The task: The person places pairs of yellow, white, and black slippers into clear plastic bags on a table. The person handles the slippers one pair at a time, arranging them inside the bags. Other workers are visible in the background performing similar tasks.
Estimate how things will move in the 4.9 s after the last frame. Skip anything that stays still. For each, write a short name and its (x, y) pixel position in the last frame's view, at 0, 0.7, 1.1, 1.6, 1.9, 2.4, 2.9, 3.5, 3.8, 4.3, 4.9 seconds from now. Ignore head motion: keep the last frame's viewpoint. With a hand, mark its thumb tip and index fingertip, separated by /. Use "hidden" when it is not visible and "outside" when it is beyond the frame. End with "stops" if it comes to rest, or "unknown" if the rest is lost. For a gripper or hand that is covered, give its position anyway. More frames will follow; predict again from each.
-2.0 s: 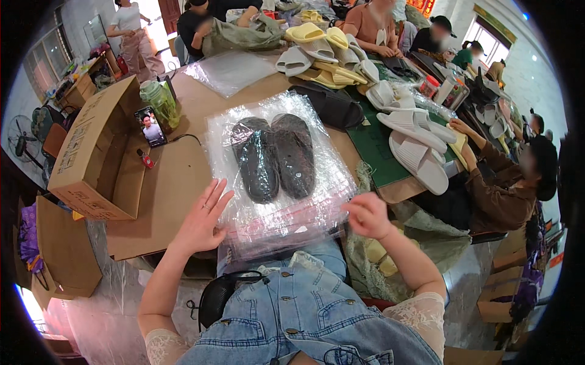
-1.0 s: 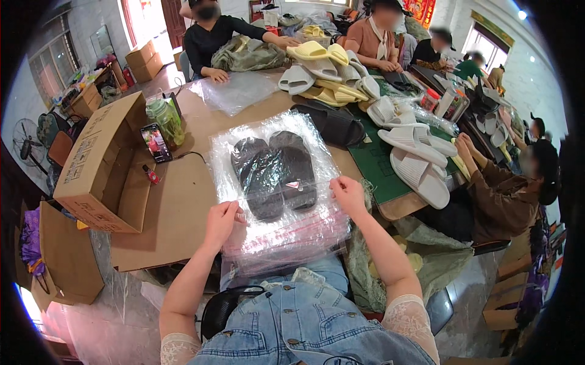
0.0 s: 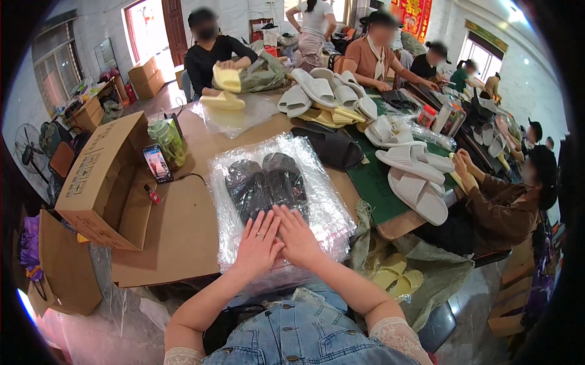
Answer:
pair of black slippers in clear plastic bag: (268, 190) (268, 188) (271, 194) (268, 189) (269, 190) (272, 192) (272, 190) (311, 225) (363, 265) (404, 282) hidden
left hand: (280, 245)/(278, 220) (259, 242)/(257, 221) (259, 240)/(258, 220) (262, 239)/(256, 217) (264, 241)/(258, 218) (267, 242)/(245, 214) (268, 244)/(245, 215) (269, 244)/(256, 218) (265, 245)/(255, 222) unknown
right hand: (275, 239)/(277, 214) (263, 244)/(268, 213) (333, 223)/(345, 204) (266, 191)/(287, 177) (264, 184)/(280, 182) (277, 186)/(283, 187) (268, 183)/(281, 182) (321, 223)/(330, 223) (376, 268)/(384, 265) (409, 270)/(415, 269) (395, 205)/(399, 203)

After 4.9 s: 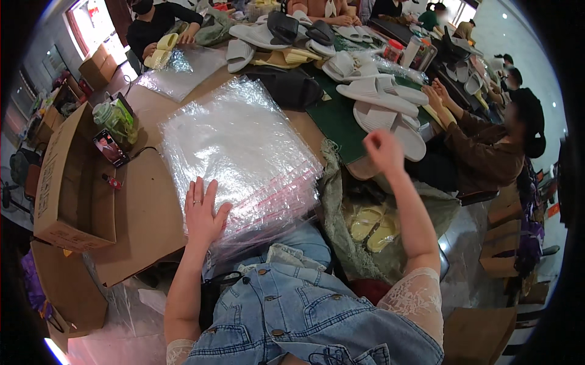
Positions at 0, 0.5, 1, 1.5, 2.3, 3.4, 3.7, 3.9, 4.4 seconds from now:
pair of black slippers: (287, 87) (287, 87) (289, 84) (274, 28) (241, 166) (323, 171) (330, 177) (321, 187) (315, 193)
left hand: (228, 205)/(213, 183) (232, 204)/(217, 182) (234, 204)/(219, 182) (233, 204)/(217, 181) (231, 207)/(217, 187) (250, 208)/(243, 184) (248, 201)/(239, 181) (248, 196)/(239, 177) (241, 193)/(239, 180)
right hand: (366, 142)/(370, 140) (372, 89)/(374, 80) (303, 75)/(305, 77) outside (249, 120)/(257, 122) (335, 171)/(338, 171) (341, 179)/(345, 179) (333, 182)/(337, 178) (329, 190)/(329, 181)

